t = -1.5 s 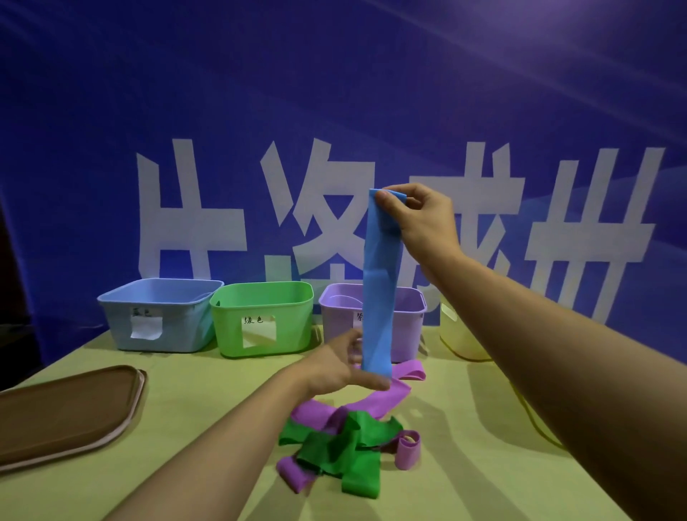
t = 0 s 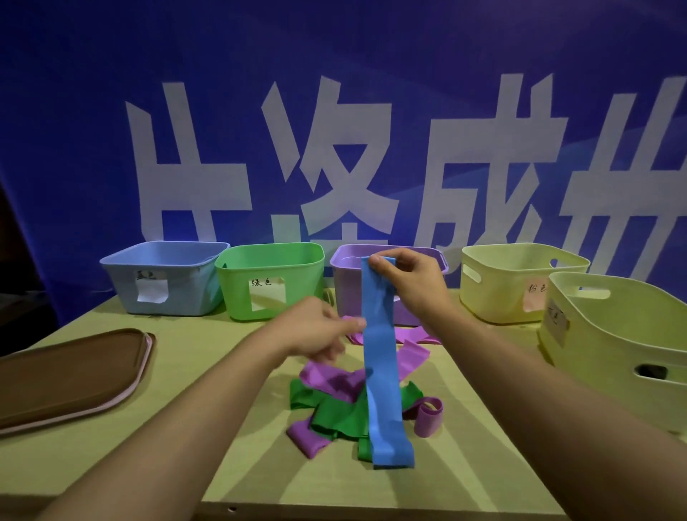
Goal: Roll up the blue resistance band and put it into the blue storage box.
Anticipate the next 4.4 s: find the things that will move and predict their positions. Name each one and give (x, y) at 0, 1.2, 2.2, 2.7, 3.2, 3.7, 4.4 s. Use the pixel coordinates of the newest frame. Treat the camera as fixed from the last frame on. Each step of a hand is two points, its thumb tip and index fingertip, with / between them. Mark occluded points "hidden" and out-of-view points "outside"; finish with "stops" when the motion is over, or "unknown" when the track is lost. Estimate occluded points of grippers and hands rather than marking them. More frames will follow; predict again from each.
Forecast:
blue resistance band: (382, 363) (380, 387) (384, 389) stops
left hand: (366, 319)/(346, 338) (358, 298)/(361, 298) (361, 309)/(363, 299) (364, 312)/(365, 302) (365, 301)/(368, 313) (366, 311)/(366, 312) (366, 317)/(366, 310)
right hand: (374, 257)/(372, 257) (379, 298)/(374, 303) (378, 300)/(373, 304) (375, 303)/(370, 312) (373, 309)/(371, 308) (370, 315)/(370, 307) (375, 305)/(370, 319)

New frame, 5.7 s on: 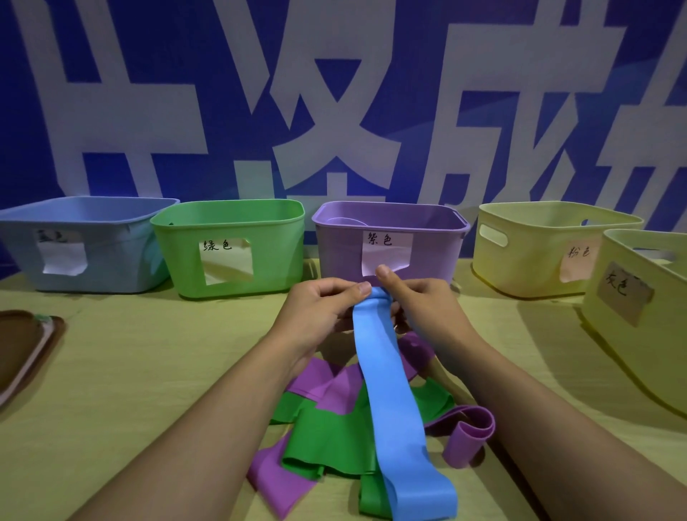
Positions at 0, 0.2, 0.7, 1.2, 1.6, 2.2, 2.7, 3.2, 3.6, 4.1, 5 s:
blue resistance band: (391, 400) (391, 399) (390, 389) (387, 387) (382, 381) (382, 373) (375, 362) (374, 357) (380, 357) (380, 348) (377, 334)
left hand: (371, 290)/(371, 293) (369, 294)/(370, 291) (365, 301)/(366, 292) (366, 282)/(367, 298) (369, 288)/(365, 294) (370, 298)/(365, 289) (359, 268)/(366, 294) (368, 282)/(365, 300) (372, 295)/(366, 297) (372, 290)/(372, 289) (369, 287)/(369, 289)
right hand: (381, 264)/(375, 300) (376, 271)/(376, 301) (372, 285)/(370, 294) (370, 292)/(369, 290) (377, 269)/(368, 291) (372, 279)/(366, 301) (369, 293)/(365, 290) (368, 275)/(362, 292) (373, 276)/(371, 306) (373, 285)/(369, 293) (379, 267)/(371, 296)

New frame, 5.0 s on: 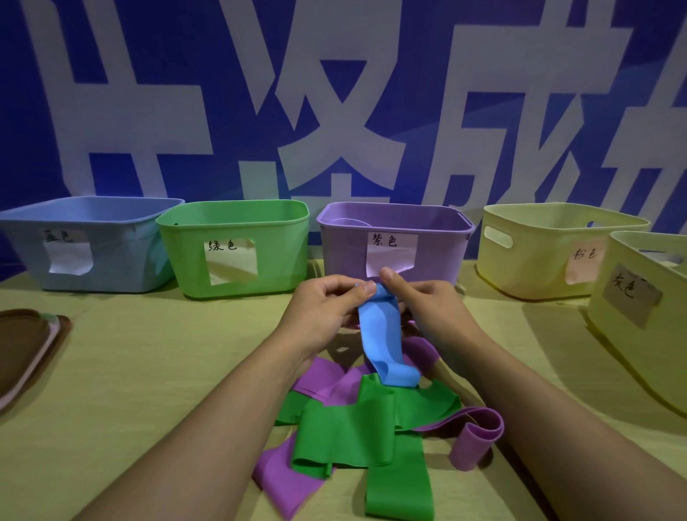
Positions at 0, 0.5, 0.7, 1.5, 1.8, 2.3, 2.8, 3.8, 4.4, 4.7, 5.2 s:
blue resistance band: (382, 335) (380, 326) (376, 322) (374, 316) (380, 317) (379, 311) (374, 308) (377, 301) (371, 300) (374, 295) (373, 289)
left hand: (374, 288)/(374, 290) (374, 294)/(372, 285) (369, 269)/(378, 293) (373, 285)/(372, 291) (376, 293)/(375, 288) (380, 294)/(374, 285) (371, 279)/(379, 300) (376, 303)/(378, 293) (370, 279)/(372, 299) (369, 288)/(371, 295) (371, 299)/(366, 280)
right hand: (384, 268)/(376, 297) (380, 285)/(374, 295) (377, 287)/(371, 288) (387, 264)/(373, 304) (385, 267)/(376, 297) (380, 278)/(376, 298) (376, 288)/(373, 291) (383, 274)/(378, 302) (376, 290)/(371, 295) (377, 296)/(373, 287) (392, 261)/(377, 290)

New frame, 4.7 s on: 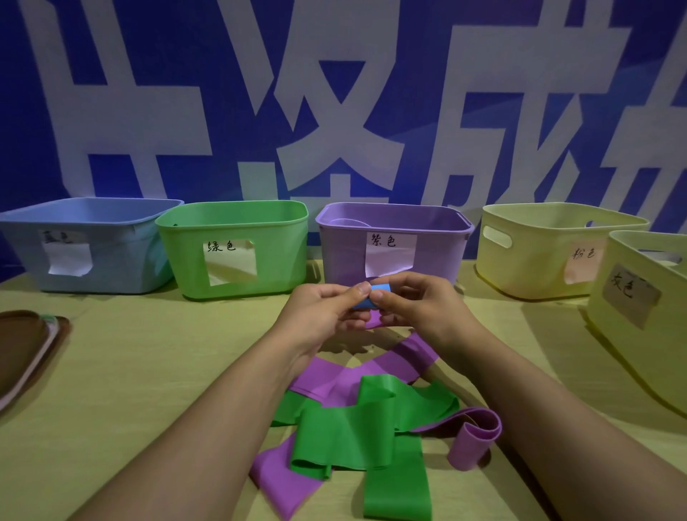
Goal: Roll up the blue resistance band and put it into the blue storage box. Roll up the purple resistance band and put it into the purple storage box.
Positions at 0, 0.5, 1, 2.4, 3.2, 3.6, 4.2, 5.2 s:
blue resistance band: (372, 295) (372, 289) (373, 290) (193, 206) hidden hidden hidden hidden
purple resistance band: (318, 380) (318, 380) (318, 380) (318, 380) (318, 380) (318, 380) (319, 375) (340, 250)
purple resistance band: (347, 387) (347, 387) (347, 387) (347, 387) (347, 387) (347, 387) (347, 387) (294, 328)
bunch of green resistance bands: (364, 432) (364, 432) (364, 432) (364, 432) (364, 432) (364, 432) (364, 432) (319, 412)
left hand: (368, 288)/(370, 296) (369, 299)/(365, 280) (378, 310)/(366, 276) (193, 191)/(194, 191) (142, 206)/(130, 209) (140, 194)/(134, 194) (303, 346)/(284, 363) (327, 146)/(329, 136)
right hand: (375, 296)/(372, 287) (391, 261)/(376, 290) (385, 280)/(377, 293) (229, 238)/(243, 232) (154, 255)/(176, 248) (168, 249)/(191, 243) (291, 342)/(308, 323) (340, 223)/(352, 223)

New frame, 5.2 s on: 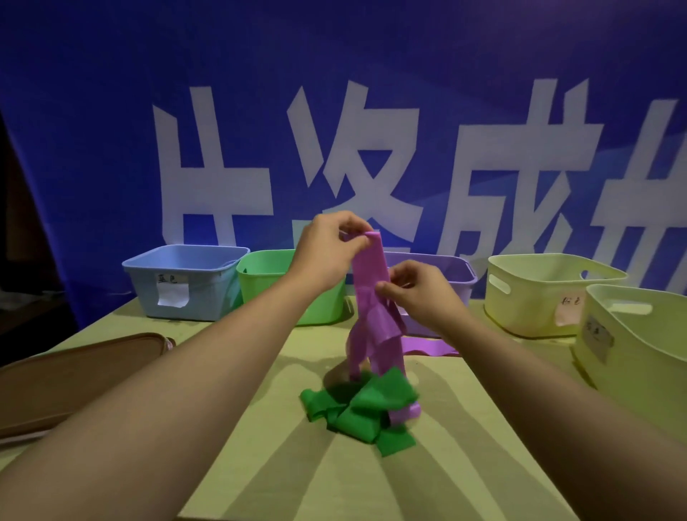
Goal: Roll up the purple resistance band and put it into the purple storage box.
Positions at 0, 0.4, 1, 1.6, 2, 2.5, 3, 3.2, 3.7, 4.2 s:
purple resistance band: (375, 299) (370, 303) (367, 242) (381, 269) (387, 289) (384, 283) (385, 304) (390, 340) (397, 370) (400, 395)
purple resistance band: (357, 354) (346, 376) (375, 383) stops
bunch of green resistance bands: (363, 409) (365, 423) stops
left hand: (369, 235)/(370, 229) (356, 217)/(356, 211) (359, 163)/(360, 156) (387, 178)/(382, 171) (382, 187)/(378, 170) (399, 192)/(397, 184) (376, 190)/(367, 185) (391, 237)/(382, 233) (401, 282)/(397, 278) (399, 311)/(399, 303)
right hand: (376, 282)/(383, 281) (371, 319)/(381, 311) (376, 291)/(385, 286) (377, 239)/(376, 229) (379, 301)/(381, 283) (391, 223)/(387, 225) (379, 368)/(382, 366) (381, 403)/(401, 418) (392, 403)/(444, 418) (404, 298)/(399, 305)

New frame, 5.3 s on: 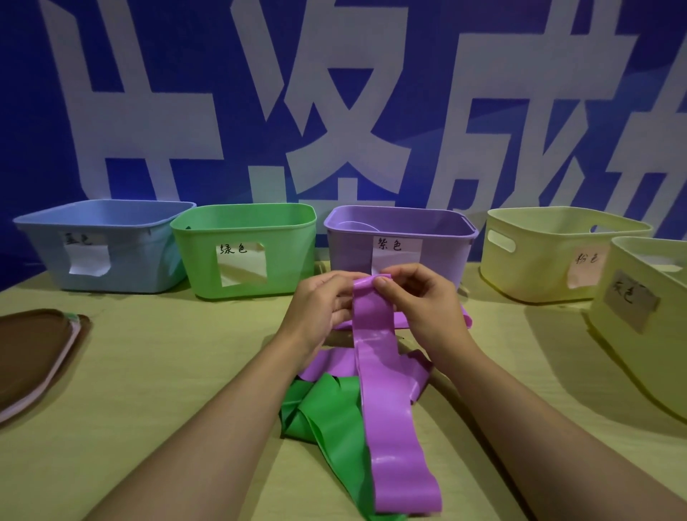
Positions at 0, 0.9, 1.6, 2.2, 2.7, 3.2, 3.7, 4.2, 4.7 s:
purple resistance band: (383, 392) (384, 392) (385, 392) (386, 389) (385, 386) (381, 379) (375, 374) (379, 373) (379, 364)
left hand: (354, 279)/(370, 282) (374, 288)/(369, 277) (372, 277)/(375, 296) (372, 293)/(372, 290) (374, 309)/(372, 289) (368, 280)/(378, 293) (368, 288)/(374, 295) (375, 302)/(372, 293) (379, 307)/(370, 289)
right hand: (378, 282)/(380, 275) (388, 264)/(379, 294) (381, 285)/(381, 282) (391, 274)/(378, 281) (377, 284)/(375, 300) (373, 296)/(374, 292) (372, 298)/(371, 285) (379, 277)/(381, 312) (377, 292)/(373, 296)

